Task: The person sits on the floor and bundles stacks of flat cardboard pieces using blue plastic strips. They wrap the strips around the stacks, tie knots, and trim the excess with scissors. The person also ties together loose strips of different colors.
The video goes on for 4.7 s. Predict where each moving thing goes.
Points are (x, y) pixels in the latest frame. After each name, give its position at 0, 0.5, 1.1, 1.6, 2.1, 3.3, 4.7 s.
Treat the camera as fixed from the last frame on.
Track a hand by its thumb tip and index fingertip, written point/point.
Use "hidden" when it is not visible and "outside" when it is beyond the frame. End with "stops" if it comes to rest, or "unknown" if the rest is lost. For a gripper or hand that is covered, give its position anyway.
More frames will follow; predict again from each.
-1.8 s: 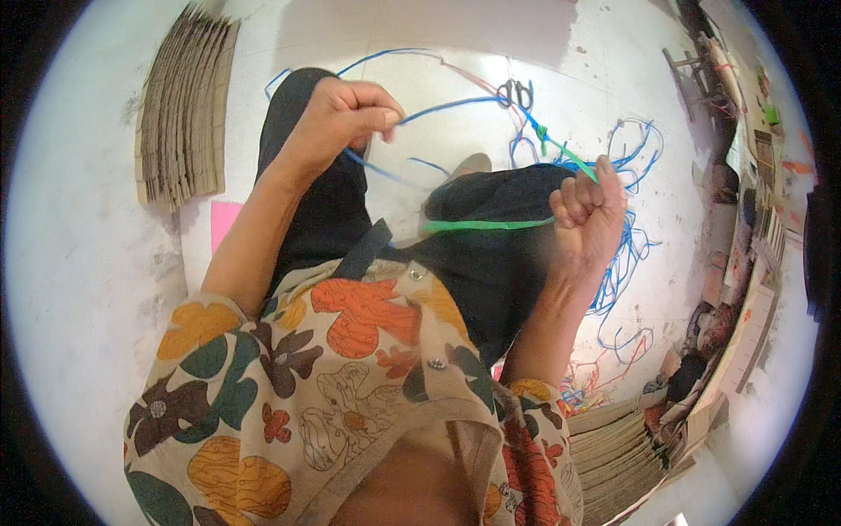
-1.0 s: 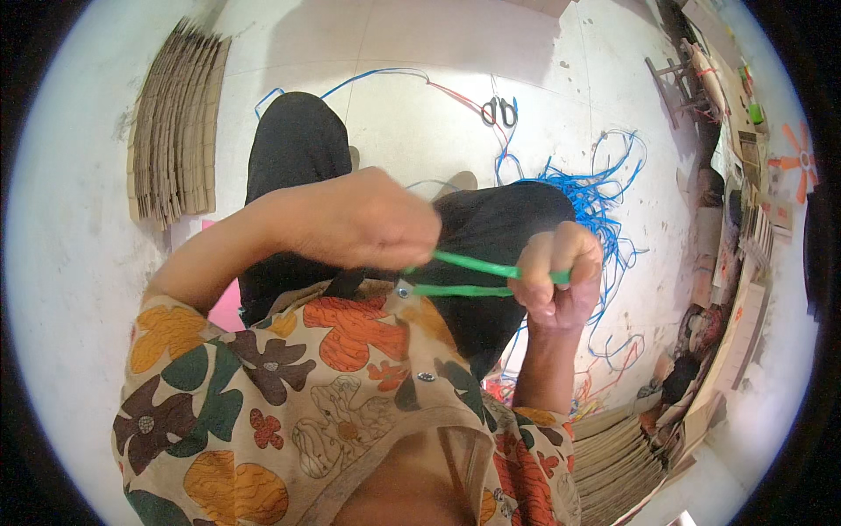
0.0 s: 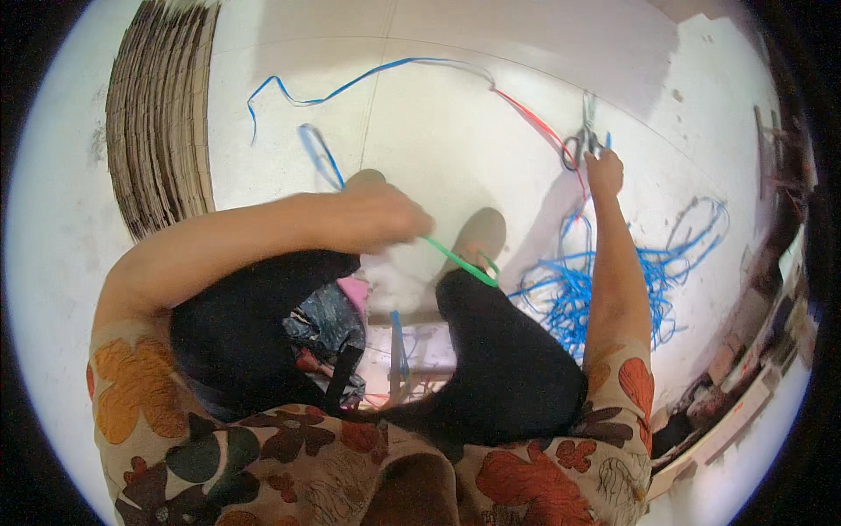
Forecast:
blue and green knotted plastic strip: (427, 241) (457, 149) (504, 114) (504, 114) (510, 134) (558, 144) (558, 144)
blue and red knotted plastic strip: (418, 59) (418, 59) (456, 81) (443, 42) stops
black-handled scissors: (586, 137) (668, 196) (691, 234) stops
left hand: (407, 239)/(412, 234) (508, 201)/(517, 186) (361, 85)/(357, 83) (395, 115)/(382, 102) (380, 90)/(384, 89) unknown
right hand: (594, 155)/(605, 159) (657, 196)/(667, 193) (638, 131)/(636, 130) (558, 169)/(574, 157) (593, 159)/(593, 153) (559, 251)/(565, 231) (603, 195)/(601, 194)

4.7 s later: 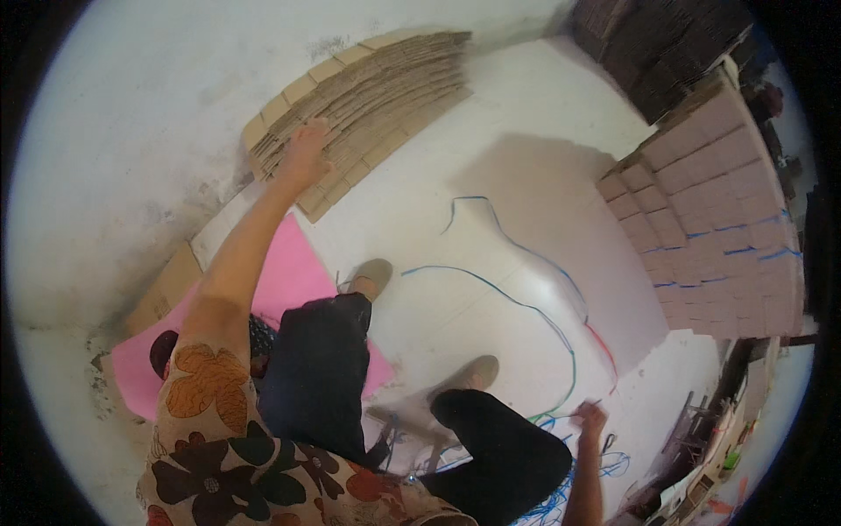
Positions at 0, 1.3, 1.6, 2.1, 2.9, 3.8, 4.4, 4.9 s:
large stack of flat cardboard pieces: (361, 108) (353, 127) (358, 131) (383, 157) (380, 160) (514, 268) (520, 269) (527, 264)
left hand: (329, 162)/(323, 126) (343, 105)/(341, 75) (331, 115)/(336, 79) (337, 128)/(335, 110) (350, 112)/(339, 100) (450, 231)/(443, 223) (496, 248)/(485, 234) (496, 248)/(485, 226)
right hand: (585, 406)/(583, 405) (387, 154)/(390, 153) (388, 156)/(390, 157) (394, 208)/(399, 204) (432, 182)/(432, 177) (545, 297)/(548, 291) (557, 273)/(558, 273) (496, 280)/(516, 251)

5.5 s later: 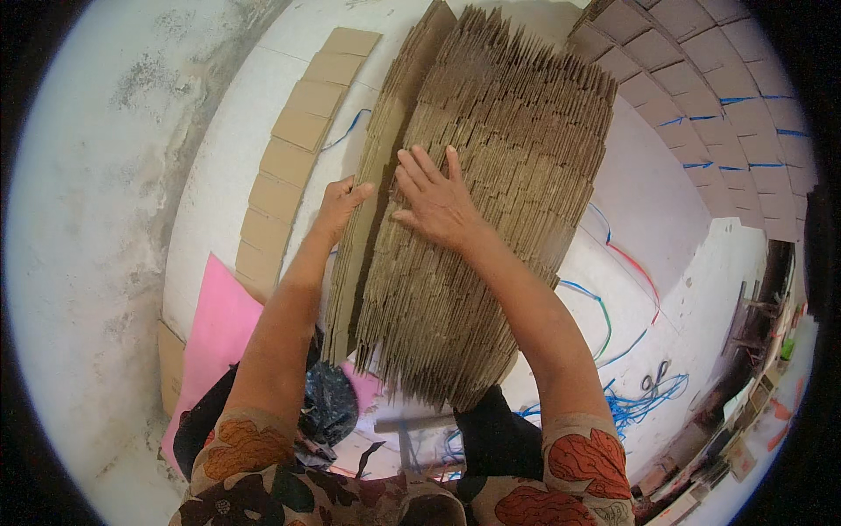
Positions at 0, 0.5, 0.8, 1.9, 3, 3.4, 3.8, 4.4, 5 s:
large stack of flat cardboard pieces: (480, 210) (493, 215) (485, 220) (470, 226) (541, 175) (534, 178) (555, 272) (477, 254) (488, 252)
thin bunch of cardboard pieces: (372, 178) (296, 149) (288, 134) hidden (311, 150) stops
left hand: (373, 187)/(375, 187) (292, 139)/(282, 136) (283, 151)/(269, 140) (393, 192)/(387, 163) (383, 150)/(355, 77) (385, 178)/(371, 123) (390, 164)/(358, 76) (434, 267)/(423, 220) (414, 248)/(406, 222)
right hand: (396, 215)/(401, 169) (397, 213)/(405, 168) (393, 213)/(401, 167) (520, 275)/(532, 229) (630, 212)/(644, 174) (613, 227)/(630, 189) (694, 256)/(695, 194) (529, 266)/(541, 245) (414, 326)/(412, 273)

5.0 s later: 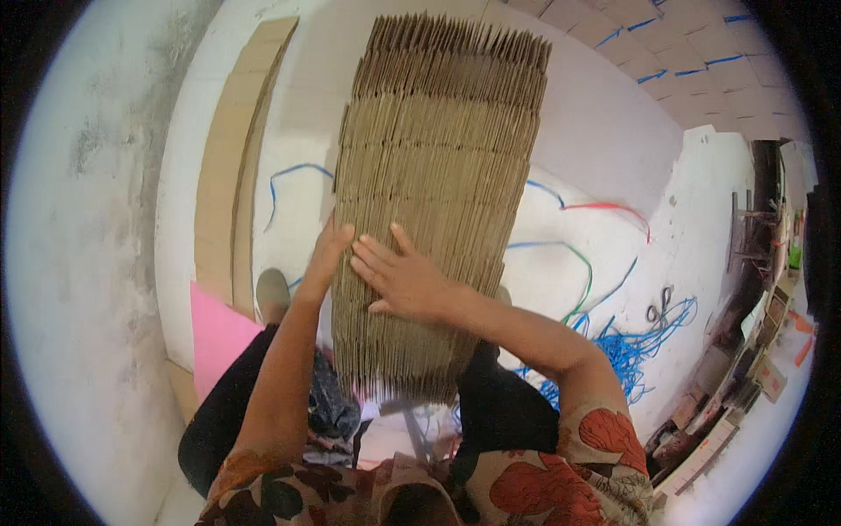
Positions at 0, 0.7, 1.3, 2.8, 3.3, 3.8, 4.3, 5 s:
left hand: (353, 224)/(347, 202) (374, 238)/(343, 202) stops
right hand: (373, 302)/(356, 250) (536, 67)/(565, 44) (478, 10)/(484, 1) (537, 64)/(549, 63) (527, 61)/(540, 58) (524, 60)/(533, 45) (508, 60)/(521, 46) (485, 54)/(510, 53)

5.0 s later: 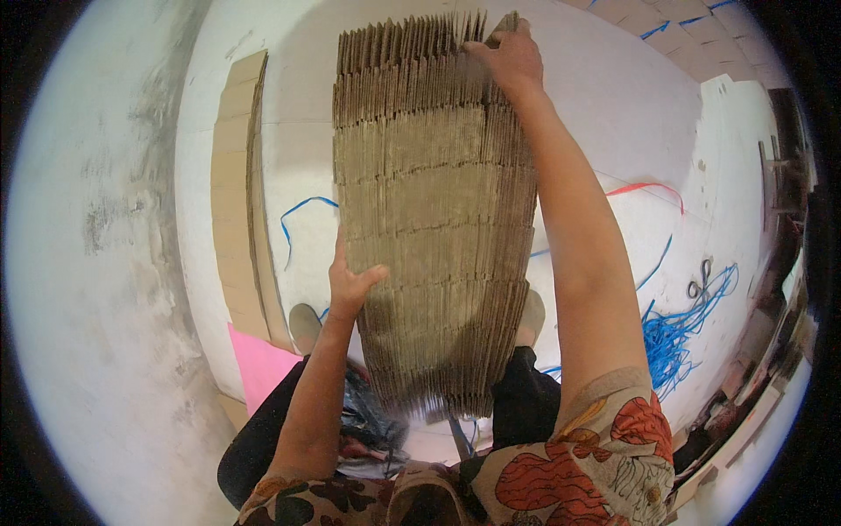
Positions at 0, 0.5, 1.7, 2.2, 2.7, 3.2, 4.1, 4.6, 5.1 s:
thin bunch of cardboard pieces: hidden hidden hidden hidden hidden hidden hidden (347, 191) (328, 205)
left hand: (384, 269)/(352, 226) (382, 268)/(357, 228) (384, 269)/(351, 224) (384, 268)/(355, 226) (384, 268)/(356, 227) (382, 269)/(352, 227) (378, 267)/(348, 224) (364, 263)/(339, 228) (363, 258)/(299, 236)
right hand: (468, 46)/(497, 37) (469, 44)/(483, 31) (425, 47)/(447, 38) (431, 50)/(446, 31) (444, 59)/(429, 40) (441, 57)/(400, 47) (415, 53)/(386, 48) (401, 50)/(379, 44) (362, 127)/(332, 96)

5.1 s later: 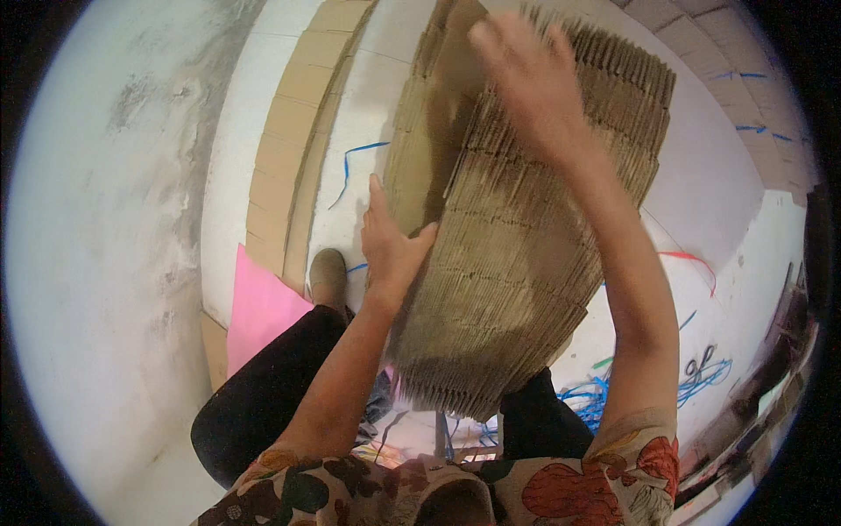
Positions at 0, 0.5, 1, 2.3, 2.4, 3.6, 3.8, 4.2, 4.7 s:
blue and red knotted plastic strip: (376, 145) (376, 145) (376, 145) (461, 144) (461, 143) (680, 221) (669, 218) (564, 187) (527, 168)
large stack of flat cardboard pieces: (528, 230) (544, 224) (529, 220) (540, 216) (540, 217) (531, 220) (555, 238) (531, 231) (538, 231)
thin bunch of cardboard pieces: (418, 158) (267, 97) (343, 83) stops
left hand: (429, 226)/(371, 178) (270, 135)/(252, 79) (363, 173)/(361, 141) (447, 132)/(448, 127) (448, 132)/(449, 127) (639, 204)/(629, 191) (634, 188)/(633, 182) (619, 202)/(628, 197) (628, 203)/(632, 198)
right hand: (497, 94)/(482, 49) (444, 262)/(456, 231) (442, 257)/(457, 233) (448, 258)/(459, 237) (446, 258)/(458, 236) (437, 254)/(442, 233) (554, 268)/(565, 241) (600, 259)/(615, 231) (628, 208)/(626, 213)

